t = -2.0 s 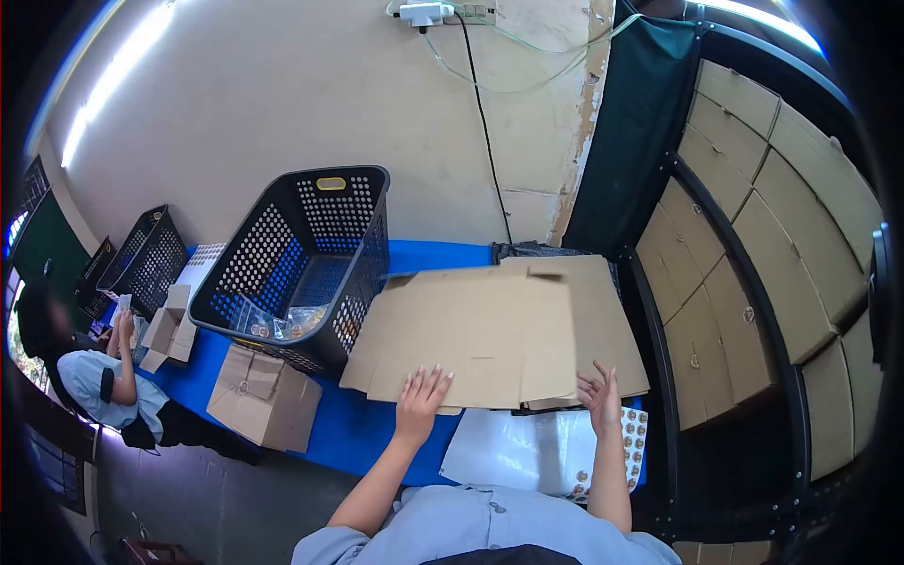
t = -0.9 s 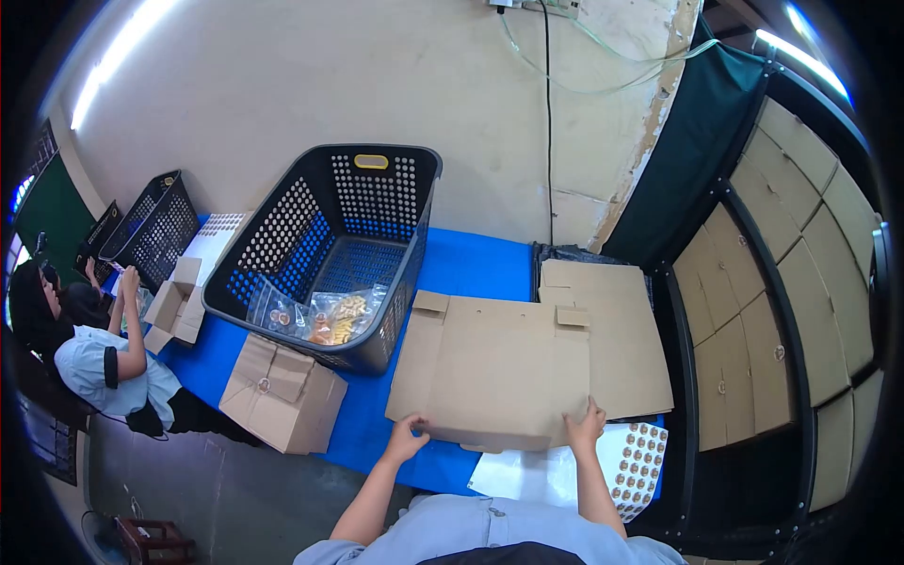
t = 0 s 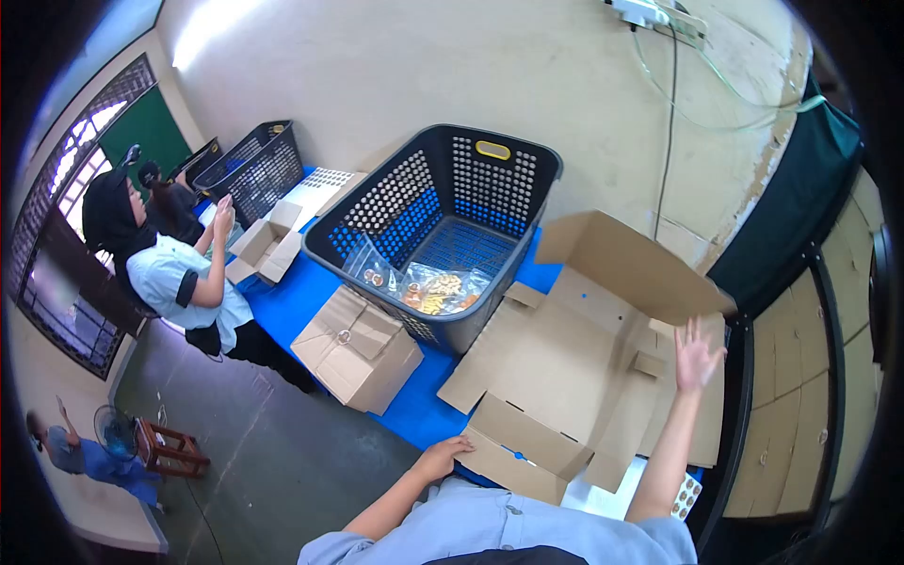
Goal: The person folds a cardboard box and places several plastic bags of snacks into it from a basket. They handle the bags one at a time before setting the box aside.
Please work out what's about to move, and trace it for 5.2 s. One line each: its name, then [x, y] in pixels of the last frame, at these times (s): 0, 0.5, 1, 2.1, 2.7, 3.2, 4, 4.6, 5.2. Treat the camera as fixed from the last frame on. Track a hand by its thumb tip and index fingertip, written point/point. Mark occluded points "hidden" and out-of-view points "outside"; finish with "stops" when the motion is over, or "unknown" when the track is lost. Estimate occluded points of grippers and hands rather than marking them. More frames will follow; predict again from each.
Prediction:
folding cardboard box: [558, 364] [563, 362] [582, 351] [589, 352] [575, 359] [571, 370] [575, 355] [569, 370] [571, 367]
left hand: [450, 458]/[472, 451] [439, 402]/[432, 399] [480, 396]/[471, 368] [474, 399]/[498, 382] [469, 425]/[478, 419] [467, 431]/[476, 425] [494, 427]/[490, 398] [493, 447]/[501, 436] [496, 381]/[512, 362]
right hand: [728, 344]/[711, 321] [643, 426]/[663, 415] [620, 447]/[624, 433] [614, 450]/[602, 442] [616, 467]/[604, 464] [613, 477]/[607, 478] [584, 470]/[615, 448] [544, 470]/[538, 458] [529, 466]/[535, 450]

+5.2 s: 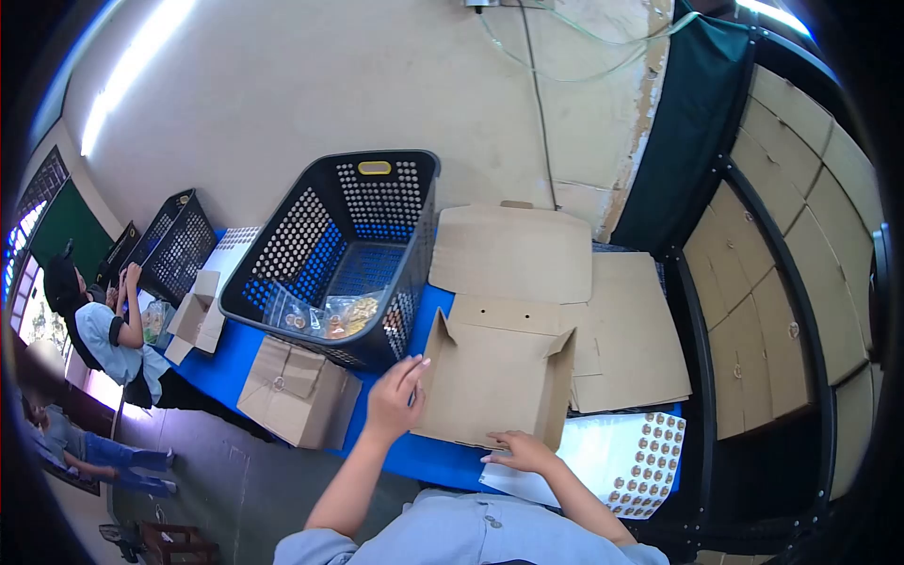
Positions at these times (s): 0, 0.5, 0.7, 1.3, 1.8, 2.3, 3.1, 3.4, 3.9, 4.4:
folding cardboard box: [504, 350] [496, 333] stops
bag of orange snacks: [335, 325] [335, 325] [335, 325] [324, 286] [314, 244] [303, 233] [429, 384] [457, 407] [443, 395] [447, 394]
left hand: [417, 383]/[423, 361] [265, 279]/[266, 268] [271, 283]/[272, 274] [261, 275]/[263, 271] [262, 276]/[264, 274] [246, 273]/[251, 270] [426, 397]/[435, 378] [458, 414]/[465, 399] [430, 389]/[447, 389] [441, 392]/[456, 386]
right hand: [488, 456]/[491, 438] [386, 279]/[379, 258] [325, 239]/[319, 226] [389, 311]/[378, 314] [321, 253]/[317, 245] [411, 267]/[386, 241] [479, 415]/[498, 370] [465, 414]/[463, 394] [454, 400]/[449, 386] [456, 393]/[451, 378]

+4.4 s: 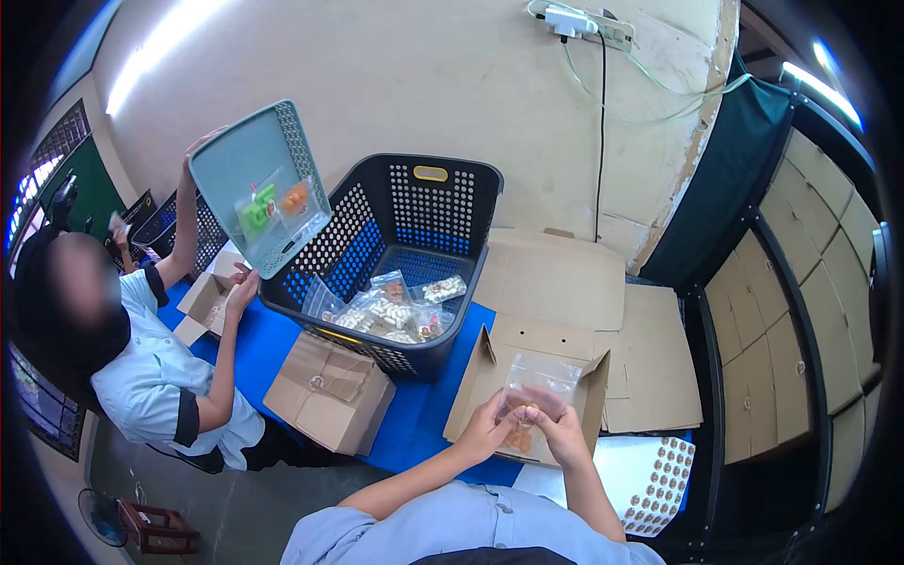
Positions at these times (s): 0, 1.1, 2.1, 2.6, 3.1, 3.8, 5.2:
bag of orange snacks: [531, 407] [538, 381] [545, 413] [524, 424] [508, 440] [520, 411] [525, 384]
left hand: [517, 405]/[526, 400] [538, 443]/[525, 385] [498, 392]/[506, 370] [520, 417]/[520, 392] [490, 426]/[505, 402] [507, 422]/[510, 411] [522, 384]/[528, 378]
right hand: [532, 406]/[522, 392] [525, 416]/[530, 391] [582, 387]/[570, 380] [523, 410]/[532, 388] [537, 409]/[519, 407] [524, 422]/[521, 410] [532, 372]/[532, 362]

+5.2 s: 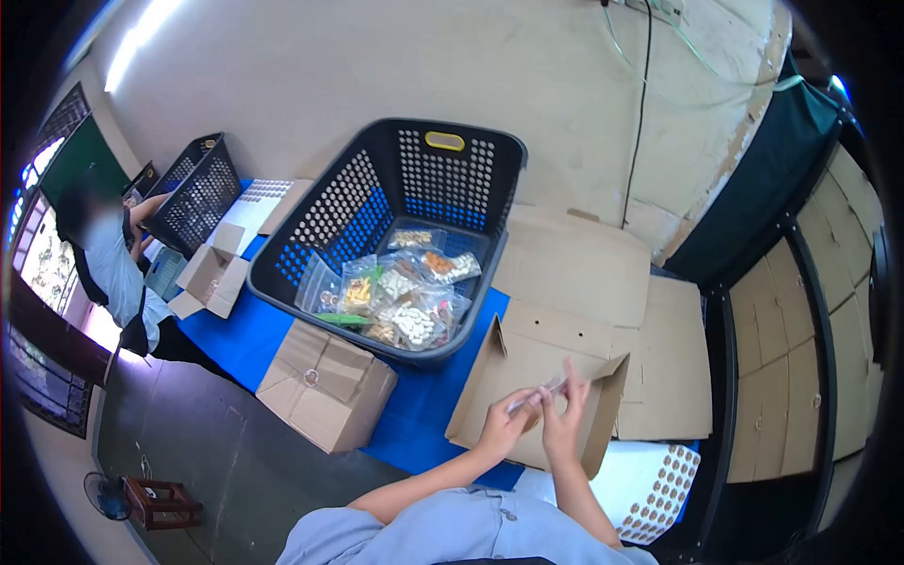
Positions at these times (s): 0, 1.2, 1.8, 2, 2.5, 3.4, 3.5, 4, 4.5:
folding cardboard box: [554, 346] [554, 346] [554, 346] [554, 346] [554, 346] [554, 346] [554, 346] [551, 365] [552, 370]
bag of orange snacks: [540, 398] [527, 397] [487, 419] stops
bag of yellow stick snacks: [357, 287] [357, 287] [357, 287] [357, 287] [366, 274] [486, 374] [459, 382] [444, 418] [463, 430]
left hand: [536, 398]/[543, 389] [474, 410]/[472, 388] [287, 230]/[296, 226] [326, 262]/[328, 260] [310, 265]/[319, 266] [416, 446]/[442, 400] [422, 398]/[456, 383] [438, 425]/[441, 411] [459, 434]/[463, 420]
right hand: [549, 387]/[549, 373] [537, 403]/[534, 401] [452, 342]/[458, 340] [384, 264]/[391, 263] [396, 308]/[383, 289] [462, 461]/[480, 436] [455, 474]/[467, 445] [600, 437]/[621, 423] [601, 447]/[616, 430]

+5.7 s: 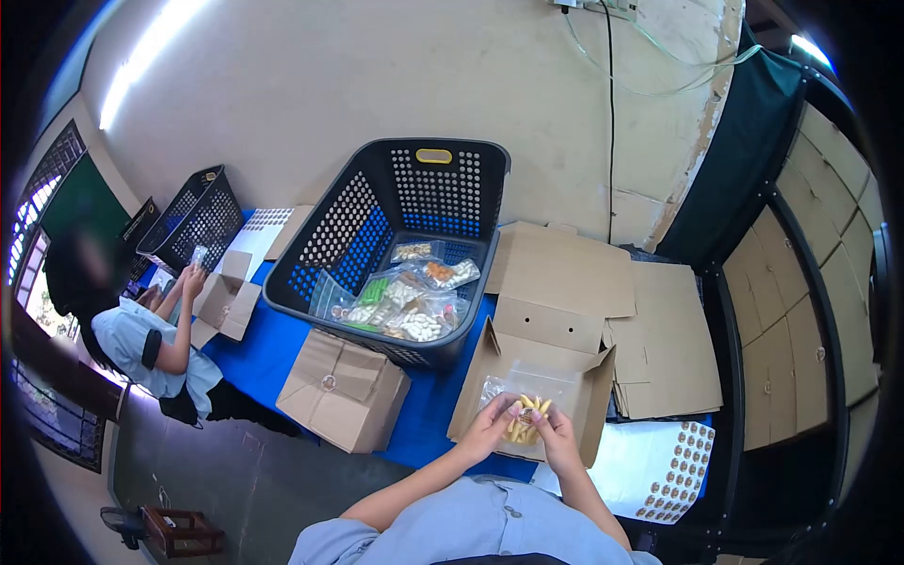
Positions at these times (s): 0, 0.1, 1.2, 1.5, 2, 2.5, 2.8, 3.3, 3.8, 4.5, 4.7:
bag of yellow stick snacks: [530, 410] [530, 411] [477, 384] [500, 376] [535, 365] [507, 407] [520, 402] [528, 401] [513, 420] stops
left hand: [519, 410]/[525, 401] [518, 410]/[525, 404] [505, 413]/[495, 371] [494, 377]/[499, 366] [469, 364]/[477, 351] [496, 382]/[508, 384] [516, 399]/[520, 397] [531, 407]/[527, 394] [501, 393]/[501, 391] [504, 429]/[491, 412] [495, 431]/[488, 408]
right hand: [533, 413]/[527, 399] [533, 414]/[526, 399] [501, 398]/[493, 371] [506, 367]/[520, 356] [539, 369]/[527, 360] [523, 383]/[516, 379] [551, 372]/[539, 363] [533, 390]/[531, 379] [532, 398]/[520, 403] [528, 427]/[529, 415] [529, 433]/[534, 439]

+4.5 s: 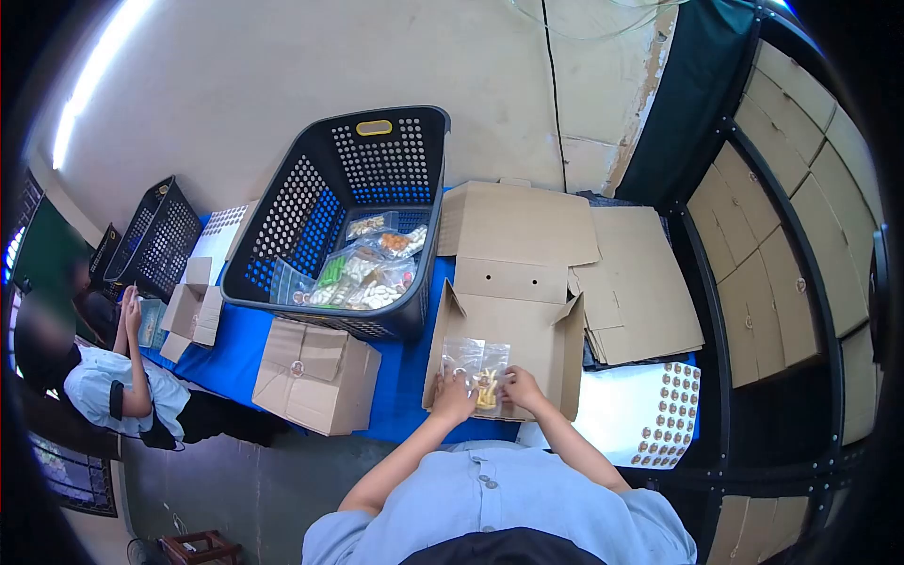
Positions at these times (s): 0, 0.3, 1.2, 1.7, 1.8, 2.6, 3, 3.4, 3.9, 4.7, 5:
bag of light brown snacks: hidden hidden hidden hidden hidden [359, 252] [369, 194] [347, 158] [453, 319] [497, 317] [495, 311]
left hand: [479, 391]/[464, 375] [470, 393]/[460, 371] [237, 206]/[253, 206] [248, 228]/[255, 239] [248, 228]/[255, 238] [255, 241]/[259, 258] [255, 241]/[261, 259] [248, 234]/[255, 241] [431, 402]/[425, 348] [488, 320]/[494, 316] [483, 318]/[488, 311]
right hand: [504, 385]/[504, 373] [505, 391]/[513, 397] [567, 284]/[585, 286] [333, 226]/[329, 225] [342, 264]/[337, 266] [361, 266]/[350, 254] [366, 179]/[368, 172] [370, 151]/[376, 153] [486, 353]/[492, 324] [511, 331]/[505, 315] [500, 321]/[503, 302]

